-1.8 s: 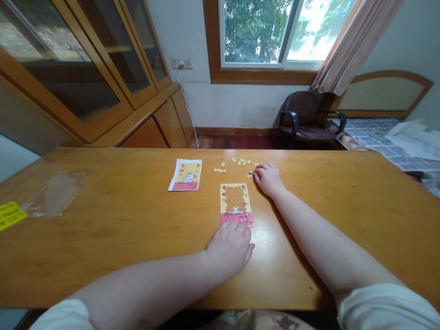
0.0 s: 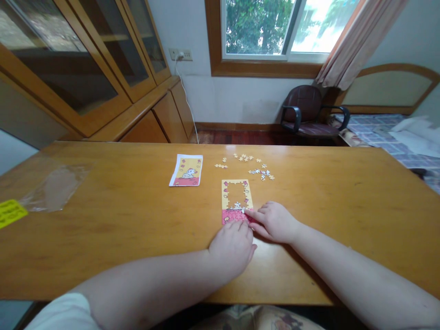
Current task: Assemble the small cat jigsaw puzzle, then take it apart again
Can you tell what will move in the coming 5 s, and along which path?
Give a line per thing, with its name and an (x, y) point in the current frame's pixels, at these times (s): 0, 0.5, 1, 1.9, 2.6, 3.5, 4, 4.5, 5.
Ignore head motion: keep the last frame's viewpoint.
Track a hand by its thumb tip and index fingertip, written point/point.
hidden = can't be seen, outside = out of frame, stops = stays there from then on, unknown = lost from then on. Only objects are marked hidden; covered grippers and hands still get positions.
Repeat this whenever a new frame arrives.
white and yellow puzzle piece: (251, 171) (251, 171) (251, 171) (251, 171) (252, 170) (254, 178) (255, 182) (233, 210) (238, 204)
right hand: (250, 224)/(246, 215) (247, 223)/(246, 209) (249, 219)/(245, 208) (248, 218)/(244, 207) (253, 171)/(251, 170) (255, 179)/(254, 179) (258, 184)/(259, 184) (240, 213)/(235, 213) (243, 202)/(239, 205)

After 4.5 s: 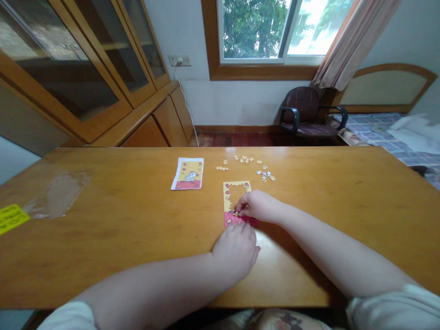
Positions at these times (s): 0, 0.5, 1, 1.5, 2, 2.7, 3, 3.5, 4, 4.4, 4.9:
right hand: (242, 215)/(237, 215) (245, 204)/(242, 206) (256, 221)/(243, 214) (249, 232)/(238, 215) (248, 231)/(236, 211) unknown

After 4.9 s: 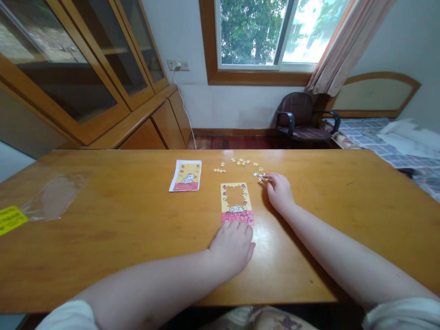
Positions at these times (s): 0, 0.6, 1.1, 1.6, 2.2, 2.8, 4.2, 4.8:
white cat-pattern puzzle piece: (260, 181) (261, 180) (260, 182) (258, 185) (256, 187) (256, 187) (253, 190) (243, 202)
right hand: (269, 181)/(263, 178) (262, 182)/(262, 182) (266, 181)/(261, 182) (258, 184)/(258, 185) (264, 178)/(260, 182) (263, 178)/(260, 187) (254, 191)/(255, 190) (245, 203)/(245, 203)

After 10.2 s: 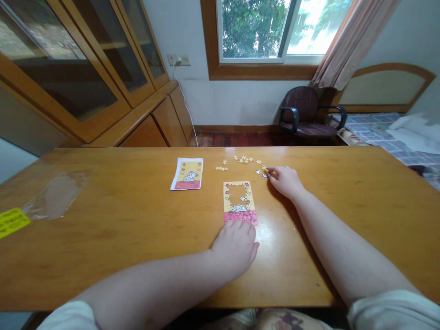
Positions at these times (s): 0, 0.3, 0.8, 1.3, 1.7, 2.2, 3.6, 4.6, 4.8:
white cat-pattern puzzle piece: (258, 172) (258, 172) (258, 172) (257, 174) (256, 174) (254, 181) (245, 210) (244, 205) (244, 204)
right hand: (273, 175)/(268, 171) (272, 175)/(267, 173) (269, 177)/(269, 179) (259, 179)/(255, 175) (259, 178)/(256, 173) (257, 183)/(255, 183) (258, 224)/(250, 214) (258, 223)/(246, 206) (255, 222)/(245, 205)

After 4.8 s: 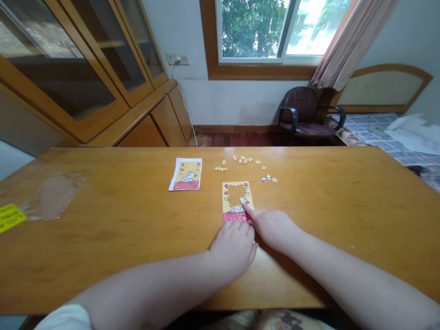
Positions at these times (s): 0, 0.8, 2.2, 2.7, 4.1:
white cat-pattern puzzle piece: (269, 177) (269, 177) (270, 178) (271, 185) (240, 211)
right hand: (254, 222)/(244, 205) (248, 218)/(243, 204) (271, 181)/(268, 180) (272, 185)/(273, 187) (255, 225)/(244, 214)

